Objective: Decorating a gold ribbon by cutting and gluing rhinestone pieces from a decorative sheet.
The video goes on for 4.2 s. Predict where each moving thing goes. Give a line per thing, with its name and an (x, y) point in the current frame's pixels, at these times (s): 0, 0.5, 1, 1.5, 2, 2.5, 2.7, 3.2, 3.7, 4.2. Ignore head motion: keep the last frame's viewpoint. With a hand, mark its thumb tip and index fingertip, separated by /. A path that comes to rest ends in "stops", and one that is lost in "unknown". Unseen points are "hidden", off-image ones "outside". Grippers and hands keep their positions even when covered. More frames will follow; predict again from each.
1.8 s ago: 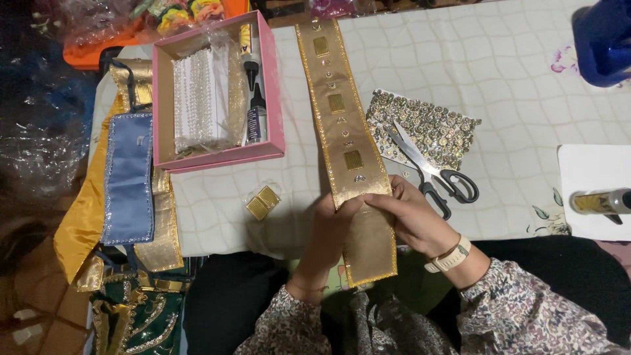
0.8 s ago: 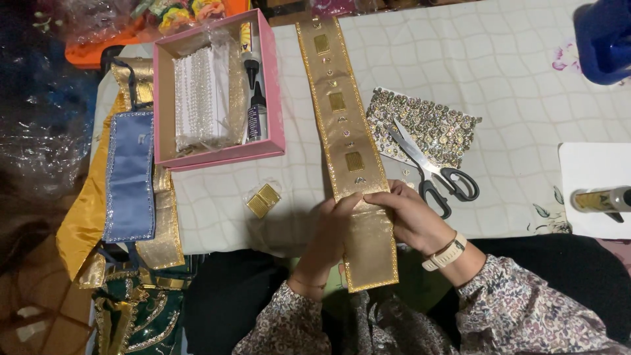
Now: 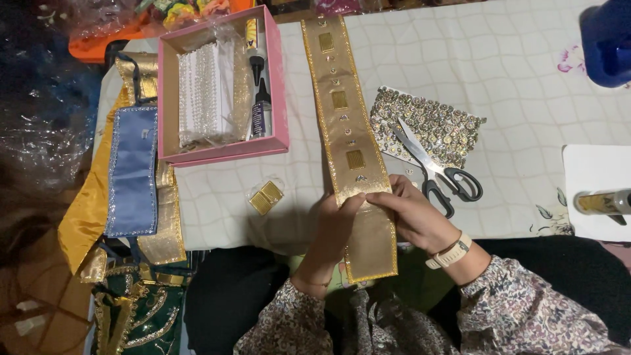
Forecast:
left hand: (366, 194)/(368, 196) (358, 183)/(354, 203) (353, 186)/(349, 207) (336, 206)/(327, 174) (334, 205)/(340, 185) (338, 208)/(347, 194) (339, 206)/(348, 195) (342, 203)/(348, 197) (347, 198)/(353, 193) (346, 208)/(355, 195)
right hand: (364, 197)/(383, 183) (363, 194)/(379, 180) (377, 201)/(369, 193) (366, 210)/(354, 189) (364, 214)/(353, 186) (363, 216)/(351, 194) (363, 215)/(351, 194) (371, 213)/(363, 191) (368, 213)/(361, 193) (366, 214)/(359, 197)

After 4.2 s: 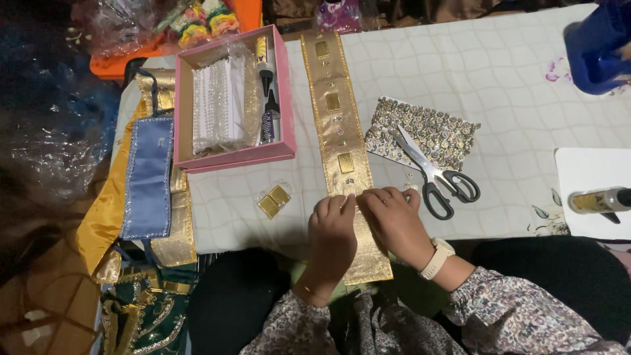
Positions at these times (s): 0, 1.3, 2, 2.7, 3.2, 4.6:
gold ribbon with gold plaques and rhinestones: (342, 142) (353, 171) (348, 186) (361, 168) (352, 158) (355, 162)
left hand: (348, 210)/(356, 197) (367, 252)/(365, 232) (330, 172)/(330, 162) (367, 237)/(375, 225) (351, 199)/(351, 192) (350, 214)/(359, 205)
right hand: (368, 217)/(360, 200) (374, 182)/(366, 170) (377, 233)/(371, 226) (383, 175)/(377, 172) (376, 197)/(369, 184) (385, 189)/(381, 196)

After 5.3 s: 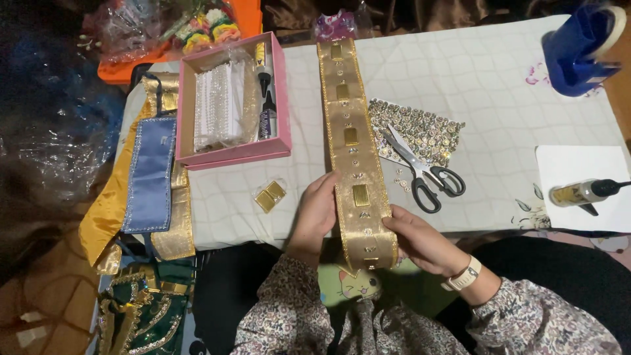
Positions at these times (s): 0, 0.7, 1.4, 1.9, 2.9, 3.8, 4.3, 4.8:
left hand: (333, 173)/(338, 169) (345, 194)/(350, 190) (346, 183)/(347, 179) (346, 178)/(346, 177) (344, 179)/(347, 183) (348, 188)/(362, 195) (331, 159)/(334, 157) (328, 124)/(330, 133)
right hand: (382, 220)/(373, 215) (389, 195)/(381, 197) (382, 227)/(379, 228) (384, 226)/(380, 229) (379, 229)/(377, 233) (375, 165)/(378, 172) (387, 171)/(386, 214) (370, 165)/(362, 158)

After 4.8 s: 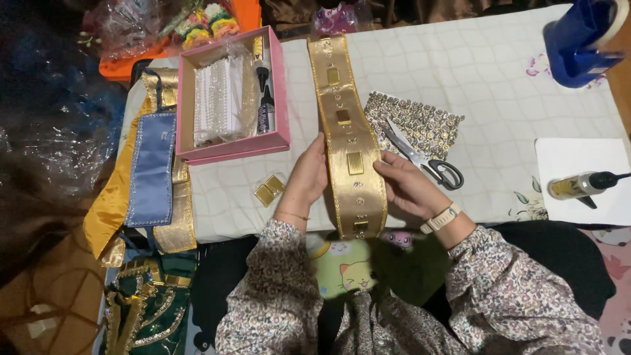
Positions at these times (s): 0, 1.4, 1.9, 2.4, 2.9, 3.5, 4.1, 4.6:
gold ribbon with gold plaques and rhinestones: (350, 140) (353, 141) (344, 145) (350, 153) (348, 150) (345, 145) (346, 142) (347, 135)
left hand: (328, 119)/(330, 128) (335, 173)/(337, 181) (329, 166)/(336, 163) (341, 168)/(337, 170) (339, 173)/(330, 166) (340, 195)/(332, 169) (345, 196)/(341, 171) (347, 199)/(350, 175)
right hand: (371, 160)/(363, 153) (372, 161)/(366, 158) (369, 183)/(361, 184) (374, 178)/(367, 178) (371, 185)/(366, 169) (366, 196)/(370, 161) (367, 192)/(367, 165) (369, 191)/(363, 173)

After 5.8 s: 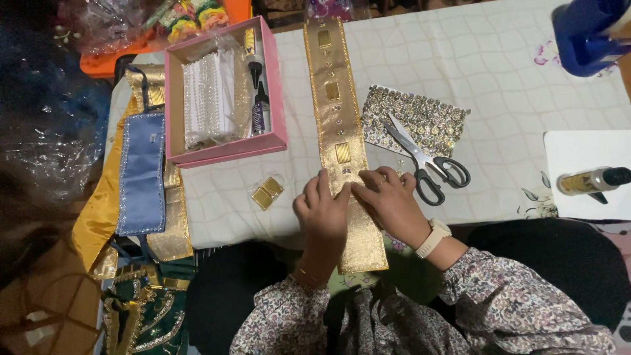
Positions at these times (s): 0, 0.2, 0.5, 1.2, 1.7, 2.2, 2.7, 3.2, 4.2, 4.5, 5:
black-handled scissors: (422, 158) (422, 158) (418, 151) (447, 161) (481, 171) (474, 184) (468, 187) (451, 199) (450, 195) (443, 190) (440, 187)
small rhinestone strip: (400, 166) (400, 166) (400, 166) (400, 166) (416, 166) (409, 165) (402, 171) stops
left hand: (347, 192)/(349, 185) (351, 191)/(350, 183) (352, 192)/(348, 176) (400, 185)/(399, 171) (417, 171)/(411, 165) (399, 165)/(400, 160) (395, 170)/(393, 162) (393, 172)/(387, 164) stops
right hand: (361, 198)/(351, 187) (366, 197)/(357, 187) (403, 187)/(417, 149) (443, 197)/(467, 152) (475, 197)/(473, 171) (479, 189)/(455, 189) (468, 219)/(443, 191) (464, 227)/(435, 211) (455, 204)/(450, 214) (443, 196)/(441, 205) (440, 197)/(440, 206)

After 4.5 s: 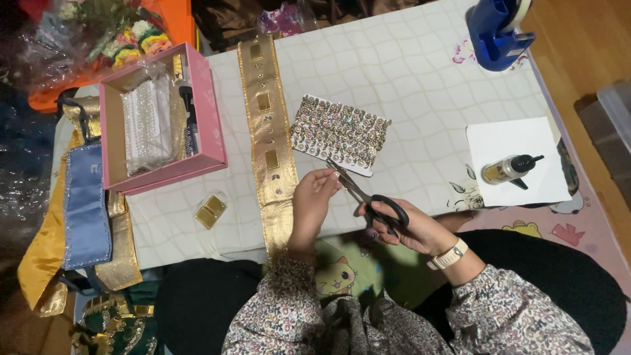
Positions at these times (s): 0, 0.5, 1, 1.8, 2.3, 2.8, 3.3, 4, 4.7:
black-handled scissors: (362, 195) (359, 193) (372, 189) (378, 194) (374, 202) (365, 192) (363, 187) stops
right hand: (373, 199)/(375, 208) (370, 201)/(373, 209) (379, 198)/(385, 205) (389, 205)/(394, 212) (387, 210)/(384, 220) (377, 195)/(373, 205) (379, 183)/(369, 200) (374, 180)/(372, 202) (369, 180)/(366, 206)

